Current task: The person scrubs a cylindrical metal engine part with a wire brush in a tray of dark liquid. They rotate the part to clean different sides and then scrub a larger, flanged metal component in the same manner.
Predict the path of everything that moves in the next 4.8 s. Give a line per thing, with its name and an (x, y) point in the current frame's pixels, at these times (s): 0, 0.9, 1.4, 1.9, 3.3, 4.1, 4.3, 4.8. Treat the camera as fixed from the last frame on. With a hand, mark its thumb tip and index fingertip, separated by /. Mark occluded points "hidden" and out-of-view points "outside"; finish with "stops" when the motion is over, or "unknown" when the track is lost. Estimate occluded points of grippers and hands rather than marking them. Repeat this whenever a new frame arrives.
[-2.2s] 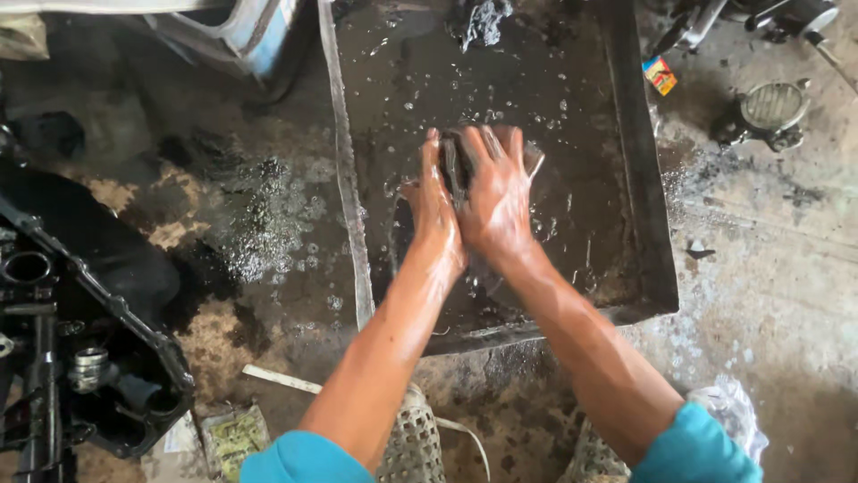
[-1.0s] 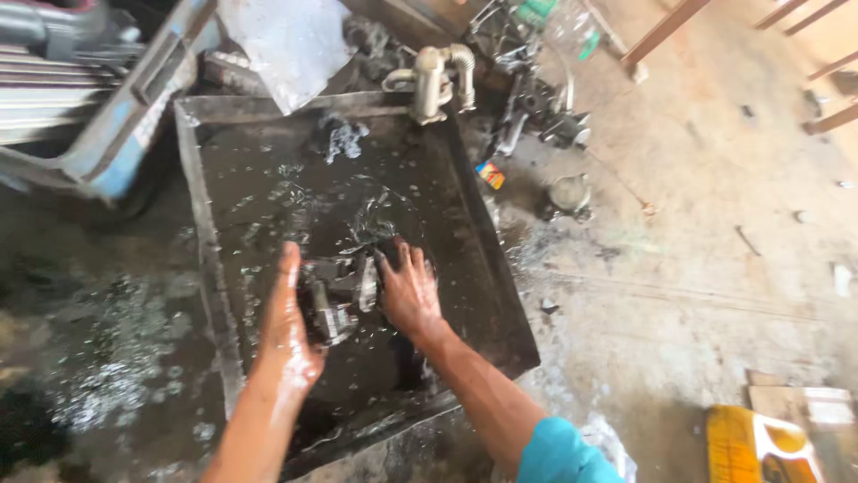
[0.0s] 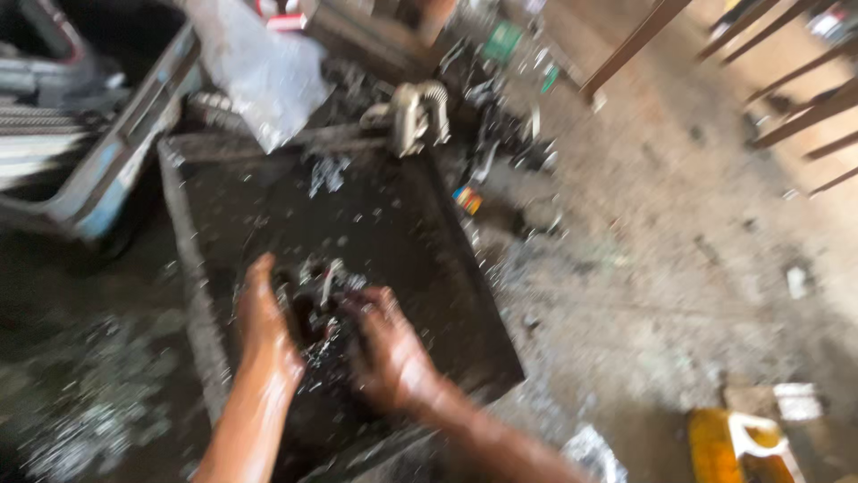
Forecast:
flanged metal engine valve housing: (315, 298) (291, 307) (318, 299) (322, 299) (286, 283) (300, 317) (296, 326) (301, 314)
dark scrubbing rag: (353, 315) (378, 309) (334, 285) (320, 276) (360, 307) (369, 292) (336, 288) (366, 255)
left hand: (260, 261)/(294, 277) (228, 307)/(292, 294) (267, 308)/(317, 296) (274, 303)/(315, 287) (321, 293)/(250, 254) (318, 337)/(268, 291) (323, 346)/(263, 294) (314, 337)/(277, 309)
right hand: (360, 346)/(354, 311) (350, 299)/(347, 284) (331, 281)/(325, 262) (299, 266)/(317, 297) (345, 318)/(352, 277) (381, 264)/(359, 257) (328, 285)/(307, 264) (357, 245)/(359, 252)

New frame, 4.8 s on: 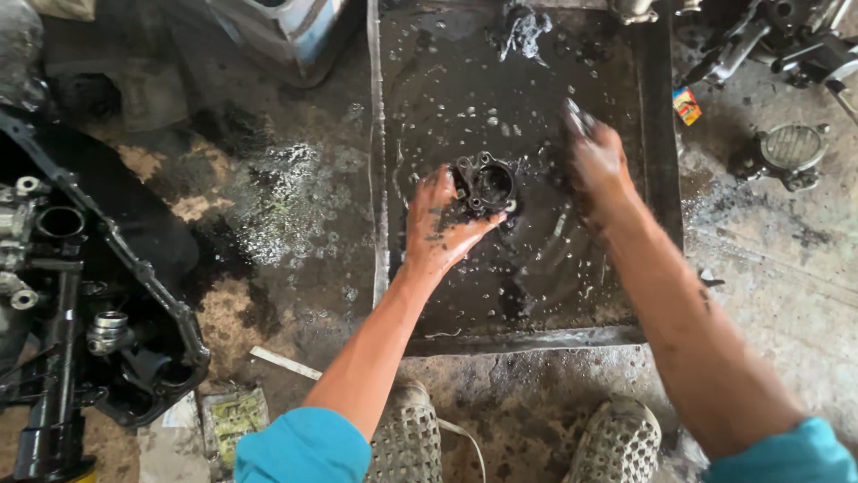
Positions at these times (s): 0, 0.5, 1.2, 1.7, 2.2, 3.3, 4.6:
flanged metal engine valve housing: (487, 185) (465, 172) (491, 162) (487, 166) (487, 179) (496, 209) (496, 159)
dark scrubbing rag: (574, 141) (508, 217) (495, 203) (538, 191) (547, 198) (547, 190) (535, 188)
left hand: (497, 214)/(461, 173) (420, 150)/(469, 156) (478, 157)/(499, 171) (457, 151)/(496, 150) (466, 160)/(513, 172) (449, 183)/(470, 181) (528, 191)/(486, 132)
right hand: (568, 125)/(565, 135) (518, 239)/(508, 198) (504, 186)/(485, 179) (544, 187)/(547, 176) (534, 199)/(543, 174) (544, 193)/(544, 165) (517, 226)/(522, 171)

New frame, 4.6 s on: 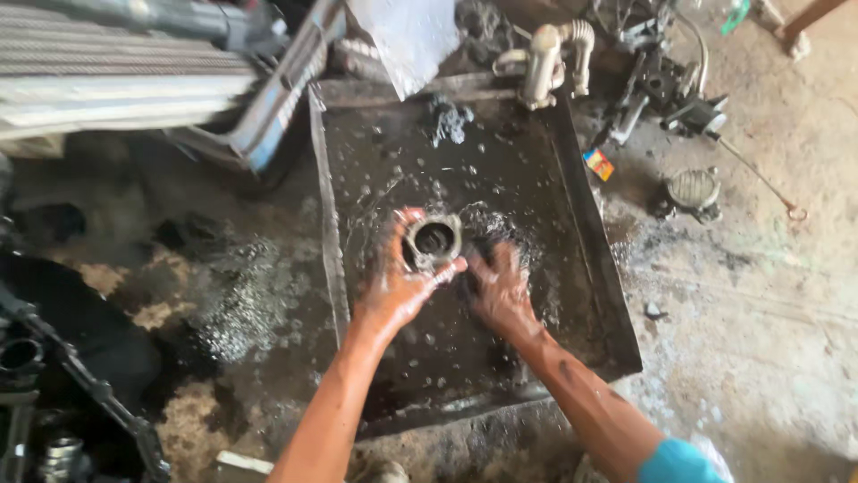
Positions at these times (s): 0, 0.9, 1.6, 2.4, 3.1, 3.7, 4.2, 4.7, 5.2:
flanged metal engine valve housing: (433, 241) (455, 254) (456, 251) (512, 196) (470, 239) (435, 263) (428, 263) (431, 260) (441, 288)
dark scrubbing rag: (483, 258) (477, 214) (507, 186) (558, 237) (530, 264) (482, 267) (448, 239) (444, 234) (440, 229)
left hand: (465, 265)/(422, 219) (490, 288)/(441, 224) (422, 217)/(460, 214) (468, 211)/(465, 186) (484, 263)/(478, 219) (417, 244)/(402, 221) (425, 244)/(405, 223) (430, 236)/(409, 224) (447, 262)/(422, 244)
right hand: (473, 293)/(469, 244) (477, 213)/(480, 198) (512, 197)/(521, 179) (561, 189)/(518, 201) (545, 222)/(510, 240) (478, 291)/(467, 262) (449, 232)/(441, 210) (452, 227)/(436, 211) (452, 230)/(446, 228)

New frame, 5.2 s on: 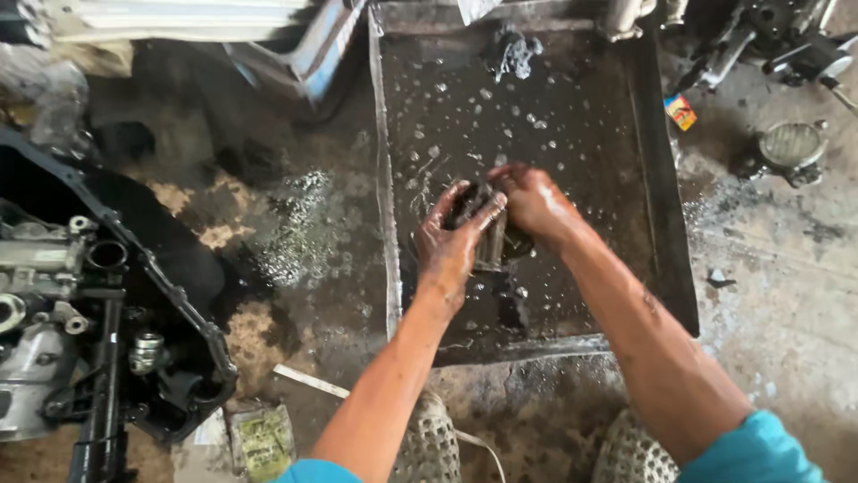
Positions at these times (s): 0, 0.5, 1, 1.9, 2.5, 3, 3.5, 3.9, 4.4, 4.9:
flanged metal engine valve housing: (487, 225) (461, 218) (471, 197) (462, 191) (454, 171) (518, 202) (604, 147) (588, 115) (603, 158) (603, 147)
dark scrubbing rag: (488, 168) (484, 167) (543, 186) (490, 199) (490, 206) (543, 196) (598, 232) (652, 119) (661, 95) (607, 124)
left hand: (496, 197)/(469, 180) (410, 194)/(448, 187) (423, 161)/(450, 166) (470, 158)/(448, 176) (457, 134)/(431, 154) (536, 169)/(475, 158) (588, 96)/(573, 91) (548, 85)/(583, 87) (608, 118)/(598, 113) (601, 97)/(587, 134)
right hand: (501, 168)/(494, 167) (502, 203)/(484, 167) (556, 194)/(550, 159) (490, 210)/(483, 181) (495, 218)/(491, 194) (536, 218)/(534, 191) (594, 237)/(591, 219) (650, 145)/(652, 91) (661, 113)/(660, 71) (642, 102)/(619, 110)

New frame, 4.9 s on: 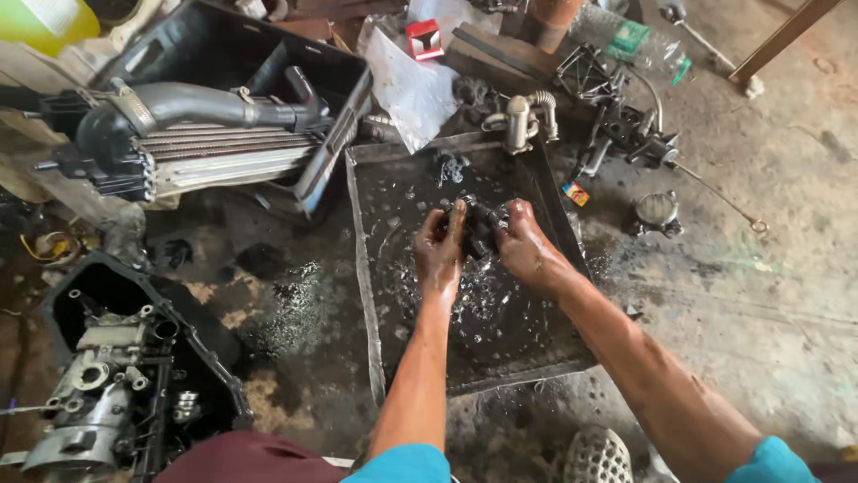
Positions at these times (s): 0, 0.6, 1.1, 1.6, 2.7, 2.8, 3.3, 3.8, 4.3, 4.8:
flanged metal engine valve housing: (475, 235) (493, 249) (478, 273) (458, 254) (432, 260) (425, 252) (448, 261) (435, 242) (435, 246) (427, 237)
dark scrubbing rag: (499, 223) (502, 217) (509, 223) (500, 264) hidden hidden hidden hidden (438, 233) (436, 223)
left hand: (464, 208)/(467, 229) (486, 241)/(478, 221) (451, 244)/(471, 253) (416, 248)/(446, 246) (400, 255)/(414, 248) (402, 255)/(416, 249) (417, 255)/(432, 252) (415, 237)/(415, 246) (410, 226)/(436, 229) (409, 230)/(415, 246)
right hand: (511, 208)/(508, 214) (506, 206)/(491, 208) (509, 214)/(503, 214) (489, 279)/(488, 266) (446, 255)/(458, 232) (437, 277)/(438, 254) (462, 231)/(460, 234) (446, 247)/(439, 227) (442, 251)/(435, 218) (438, 247)/(443, 235)

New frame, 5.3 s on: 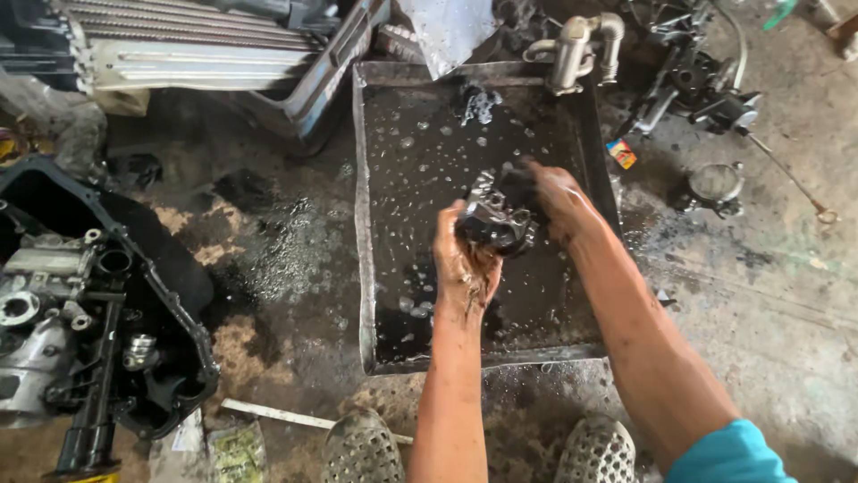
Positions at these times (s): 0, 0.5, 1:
flanged metal engine valve housing: (495, 219) (469, 224) (458, 225)
dark scrubbing rag: (520, 185) (513, 220) (484, 226)
left hand: (455, 201)/(471, 197) (402, 206)/(462, 197) (406, 211)/(462, 203)
right hand: (531, 167)/(525, 181) (507, 227)/(517, 200) (470, 219)/(476, 204)

